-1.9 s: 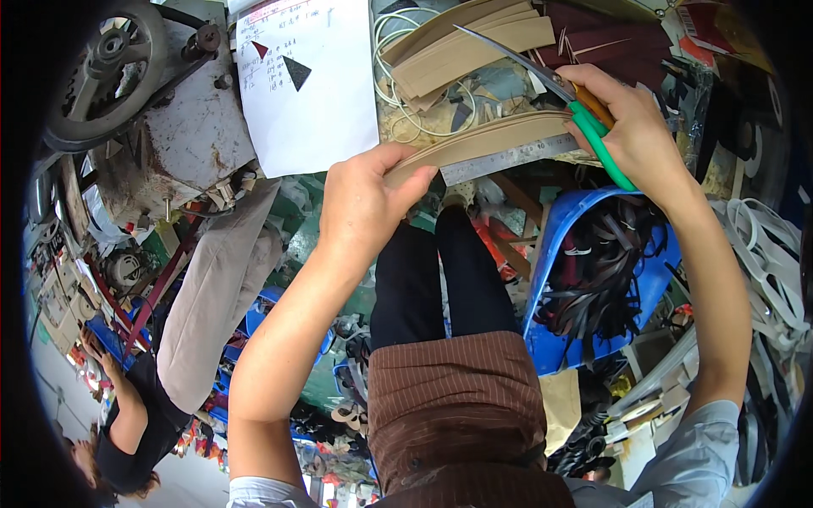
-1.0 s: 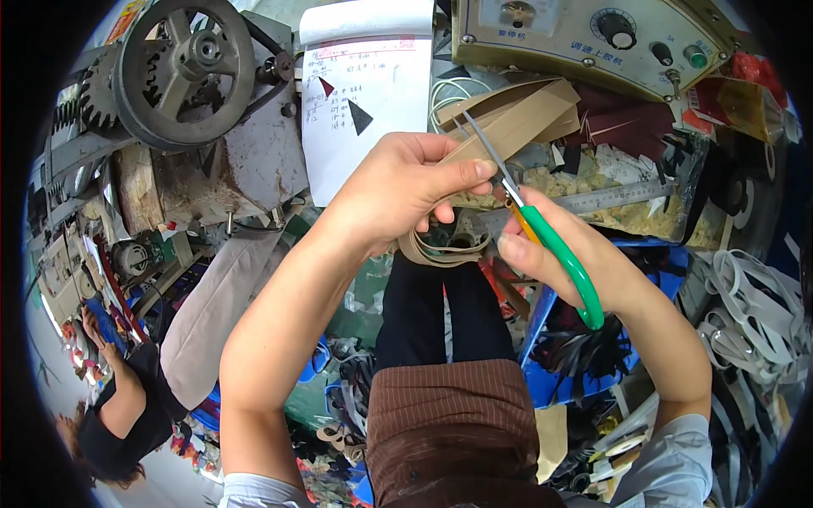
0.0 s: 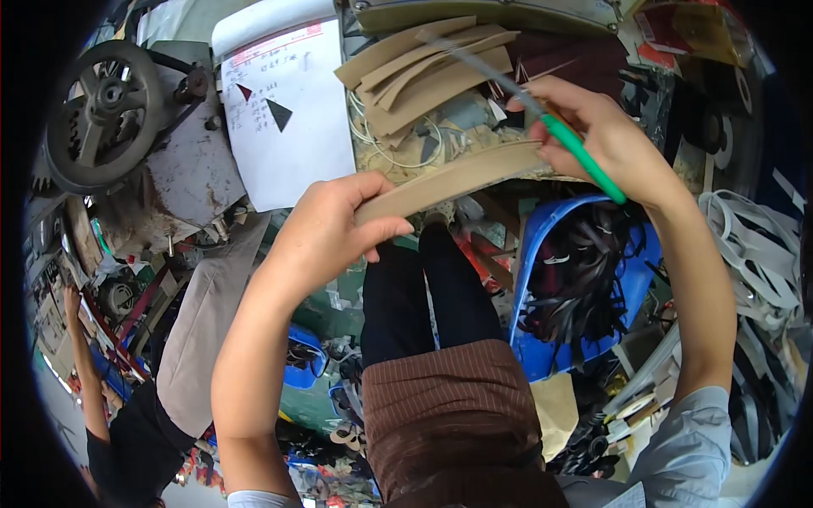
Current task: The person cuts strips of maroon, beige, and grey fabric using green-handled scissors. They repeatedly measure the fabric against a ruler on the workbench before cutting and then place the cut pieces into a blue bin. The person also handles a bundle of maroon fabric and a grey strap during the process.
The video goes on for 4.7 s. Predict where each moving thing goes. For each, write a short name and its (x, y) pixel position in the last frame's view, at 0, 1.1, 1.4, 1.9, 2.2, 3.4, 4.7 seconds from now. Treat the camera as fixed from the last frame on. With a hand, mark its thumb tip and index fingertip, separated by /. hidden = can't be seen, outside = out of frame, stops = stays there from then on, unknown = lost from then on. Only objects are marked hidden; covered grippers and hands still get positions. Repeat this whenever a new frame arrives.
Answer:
green and yellow handled scissors: (551, 123) (531, 129) (658, 109) (466, 174) (477, 162) (519, 117) (527, 124)
beige fabric strips: (451, 180) (455, 163) (447, 145) (401, 133) (363, 189) (463, 158) (459, 160)
left hand: (404, 226)/(392, 211) (400, 197)/(387, 181) (423, 189)/(417, 188) (420, 136)/(422, 138) (412, 123)/(415, 132) (409, 193)/(401, 186) (397, 198)/(390, 187)
right hand: (543, 147)/(519, 101) (527, 133)/(516, 101) (591, 130)/(589, 62) (444, 210)/(462, 190) (463, 189)/(464, 182) (521, 127)/(504, 95) (524, 131)/(513, 102)

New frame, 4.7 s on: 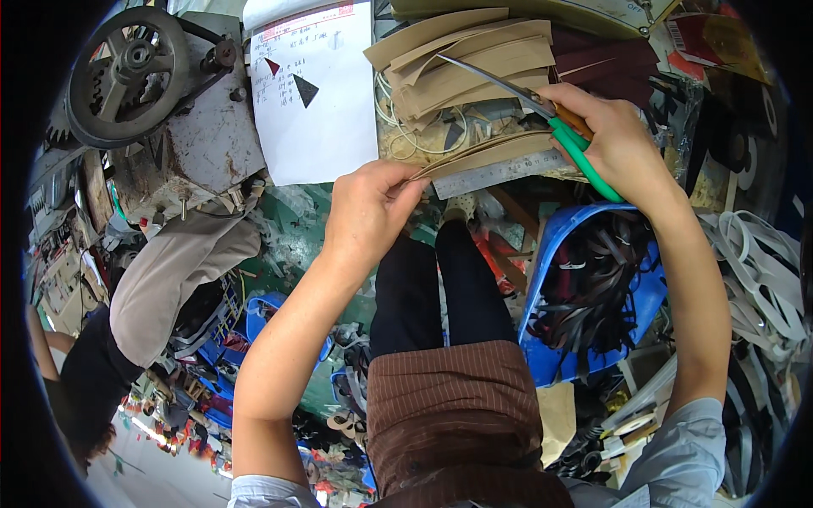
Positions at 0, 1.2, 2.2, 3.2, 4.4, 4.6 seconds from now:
green and yellow handled scissors: (556, 121) (610, 218) (693, 179) (580, 287) (661, 197) (661, 140)
beige fabric strips: (485, 151) (624, 145) (647, 133) (542, 246) (551, 377) hidden
left hand: (419, 184)/(413, 173) (623, 167)/(609, 173) (620, 142)/(615, 126) (435, 283)/(428, 257) (359, 373)/(354, 366) (340, 373)/(336, 366)
right hand: (553, 127)/(544, 97) (621, 234)/(613, 218) (677, 174)/(698, 163) (560, 307)/(580, 257) (672, 222)/(670, 183) (681, 166)/(680, 116)

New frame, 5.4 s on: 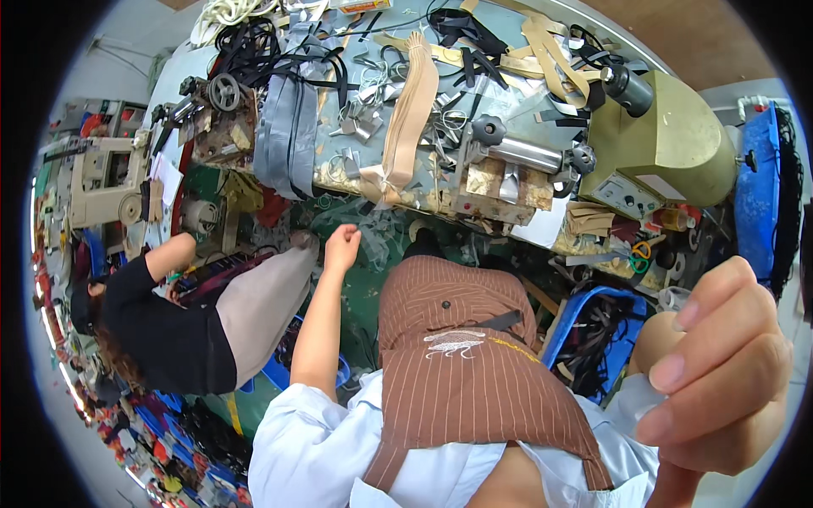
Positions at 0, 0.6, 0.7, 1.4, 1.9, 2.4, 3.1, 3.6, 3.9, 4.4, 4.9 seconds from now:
bundle of long beige strips: (410, 117) (410, 117) (410, 117) (419, 95) (423, 90) (398, 113) (407, 63) (422, 108) (419, 96) (416, 101) (409, 134)
short beige fabric pieces: (373, 178) (380, 175) (380, 179) (398, 153) (417, 146) (309, 211) (387, 127) (422, 70) (421, 58) (417, 51) hidden
left hand: (359, 234)/(354, 230) (382, 177)/(388, 187) (383, 179)/(387, 187) (394, 165)/(399, 161) (397, 162)/(402, 155) (314, 201)/(328, 186) (405, 144)/(410, 137) (425, 73)/(424, 75) (424, 76)/(423, 75) (421, 64)/(395, 68) (329, 110)/(312, 113)
right hand: outside/(658, 442) outside/(616, 414) (513, 499)/(588, 410) (419, 164)/(426, 147) (434, 142)/(432, 136) (380, 210)/(372, 166) (413, 116)/(416, 117) (431, 71)/(430, 68) (428, 57)/(429, 58) (424, 61)/(421, 61) (482, 92)/(476, 89)

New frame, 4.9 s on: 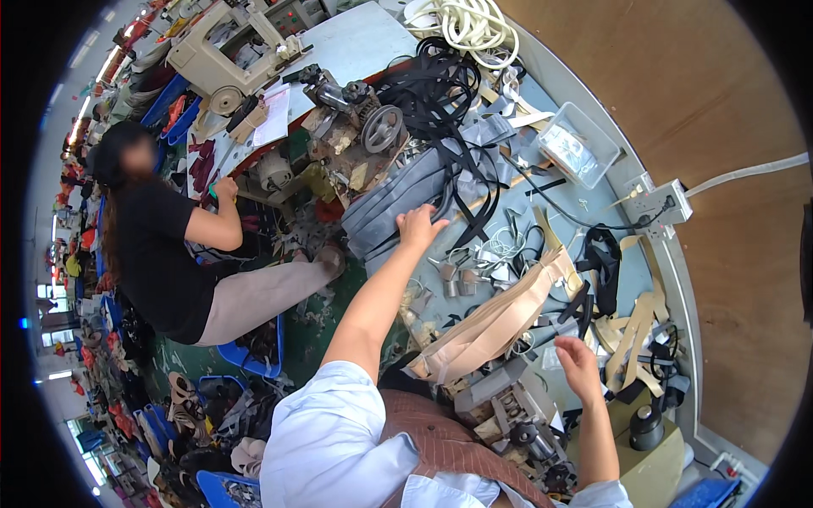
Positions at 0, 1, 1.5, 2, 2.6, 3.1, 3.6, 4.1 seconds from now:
bundle of grey fabric strips: (406, 206) (456, 288) (443, 356) (480, 376) (443, 377) (450, 359) (456, 240) (456, 240)
short maroon strips: hidden hidden hidden (284, 114) (284, 114) (284, 114) (289, 116) (413, 466)
left hand: (445, 223)/(430, 208) (422, 322)/(422, 310) (411, 388)/(421, 371) (408, 423)/(404, 401) (314, 199)/(307, 185) (288, 124)/(286, 115) (290, 119)/(294, 120) (411, 462)/(430, 465)
right hand: (559, 351)/(559, 341) (436, 303)/(437, 291) (427, 370)/(417, 342) (452, 451)/(448, 419) (426, 385)/(426, 370) (497, 326)/(478, 306) (475, 310)/(487, 295) (449, 453)/(464, 423)

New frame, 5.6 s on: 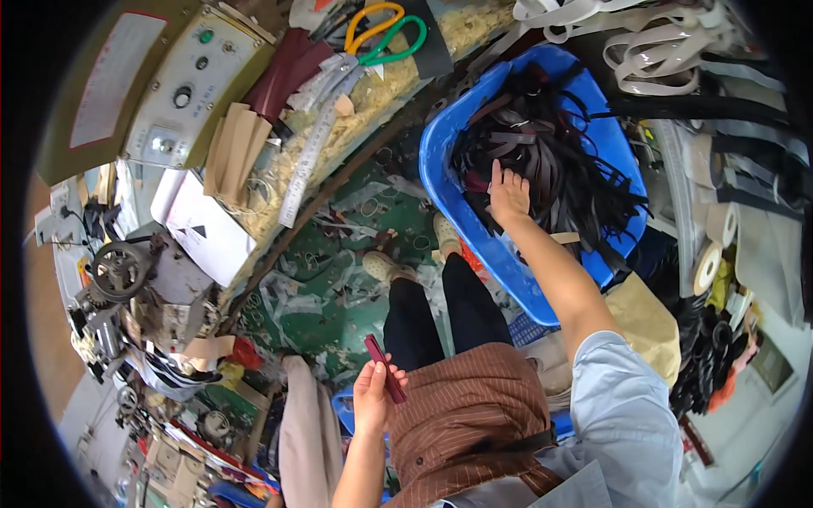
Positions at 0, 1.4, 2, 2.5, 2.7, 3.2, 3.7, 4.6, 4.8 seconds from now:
long grey strap: hidden hidden hidden hidden hidden hidden (149, 365) (129, 385) (135, 444)
short maroon strips: (385, 368) (491, 268) hidden hidden hidden hidden hidden hidden hidden
tied maroon and black fabric bundle: (480, 188) (481, 264) (485, 277) (510, 260) (510, 234) hidden hidden hidden hidden
left hand: (378, 364)/(387, 358) (493, 281)/(496, 272) (495, 283)/(439, 253) (524, 270)/(477, 237) (505, 285)/(451, 255) (360, 393)/(343, 387) (206, 380)/(205, 380) (127, 392)/(129, 387) (119, 446)/(118, 440)
right hand: (496, 197)/(502, 164) (508, 269)/(502, 254) (508, 275)/(504, 283) (531, 258)/(530, 257) (568, 227)/(565, 205) (485, 283)/(470, 260) (282, 373)/(265, 351) (220, 409)/(210, 387) (190, 422)/(177, 403)

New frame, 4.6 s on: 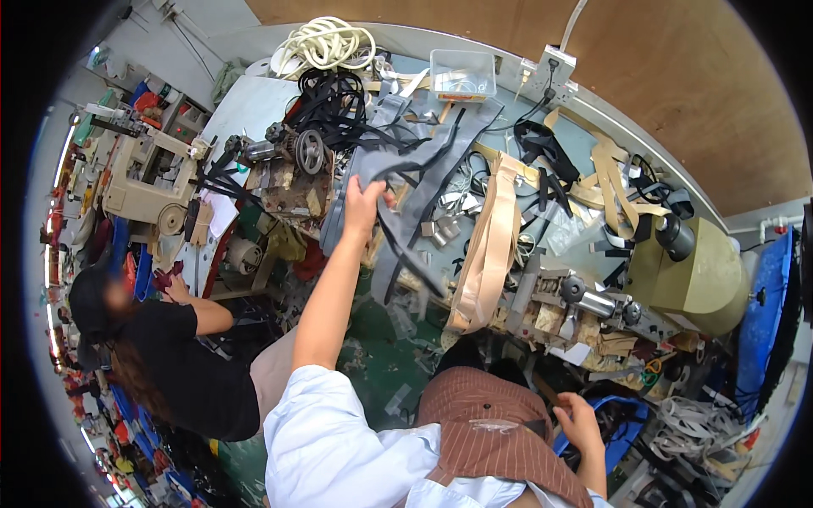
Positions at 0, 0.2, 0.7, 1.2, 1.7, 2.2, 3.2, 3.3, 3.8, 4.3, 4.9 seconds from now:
long grey strap: (379, 184) (385, 253) (415, 468) (489, 498) (444, 497) outside outside outside (432, 481) (500, 504) outside
left hand: (377, 185)/(372, 182) (349, 195)/(366, 198) (365, 504)/(377, 465) outside outside outside outside outside outside outside outside
right hand: (556, 410)/(562, 397) (537, 393)/(542, 374) (488, 482)/(463, 445) (579, 472)/(570, 469) (592, 441)/(583, 432) (548, 495)/(529, 492) outside outside (687, 270)/(680, 270) (742, 327)/(732, 307) outside

